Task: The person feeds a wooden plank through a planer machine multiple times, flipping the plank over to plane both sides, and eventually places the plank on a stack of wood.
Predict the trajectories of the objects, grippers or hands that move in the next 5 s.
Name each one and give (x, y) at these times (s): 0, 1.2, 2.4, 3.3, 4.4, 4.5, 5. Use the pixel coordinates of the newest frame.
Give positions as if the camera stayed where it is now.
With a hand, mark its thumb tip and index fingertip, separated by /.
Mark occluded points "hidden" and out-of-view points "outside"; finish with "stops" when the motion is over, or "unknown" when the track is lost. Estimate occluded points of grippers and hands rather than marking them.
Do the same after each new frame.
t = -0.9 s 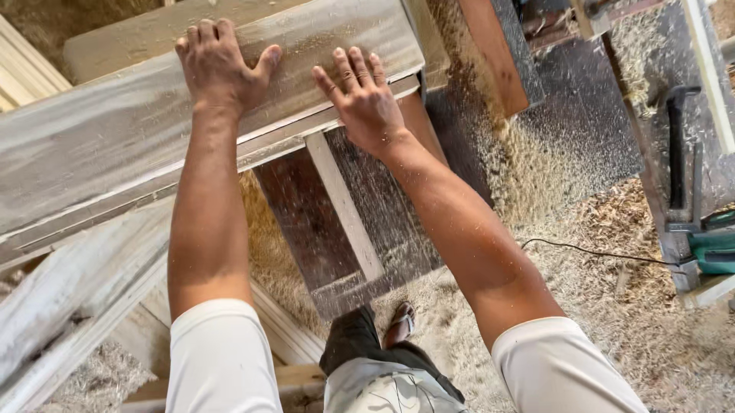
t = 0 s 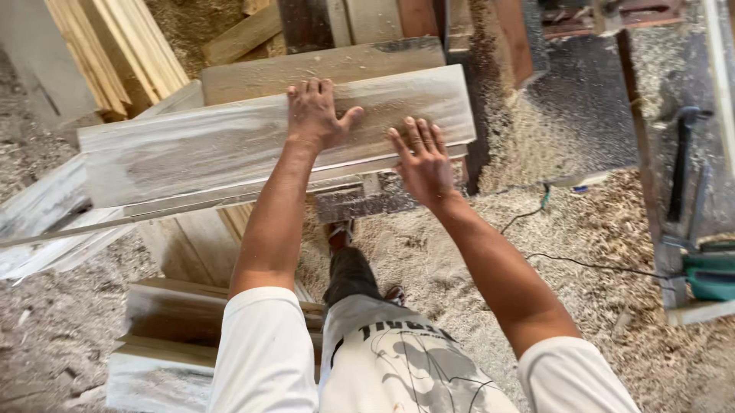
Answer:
pale plank with brown grain: (276, 138) (271, 232) (277, 354) (136, 321) stops
pale plank with dark knot: (52, 204) (52, 204) (52, 204) (52, 204) (138, 185) (133, 188) (50, 163)
wooden sliding sled with fence: (327, 67) (321, 87) stops
left hand: (359, 110)/(327, 81) outside/(36, 406) (418, 392)/(421, 364) (341, 340)/(350, 338) (297, 322)/(305, 316) (294, 322)/(303, 317) (226, 298)/(236, 296)
right hand: (396, 159)/(393, 129) (510, 127)/(498, 126) (189, 289)/(210, 283) (60, 122)/(74, 108) (259, 157)/(276, 134) (235, 110)/(264, 134) (166, 108)/(193, 106)

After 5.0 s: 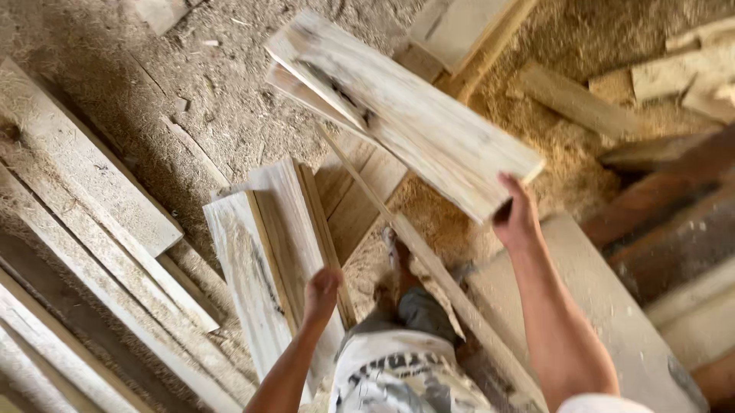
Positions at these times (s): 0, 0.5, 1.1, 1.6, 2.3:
pale plank with dark knot: (402, 115) (458, 134) (493, 201) (442, 167) (511, 263)
left hand: (335, 273)/(339, 276) (387, 141)/(413, 142) (480, 254)/(489, 249) (452, 362)/(466, 166) (555, 355)/(553, 271)
right hand: (498, 171)/(502, 168) (578, 210)/(576, 195) outside outside/(486, 408) outside/(558, 401)

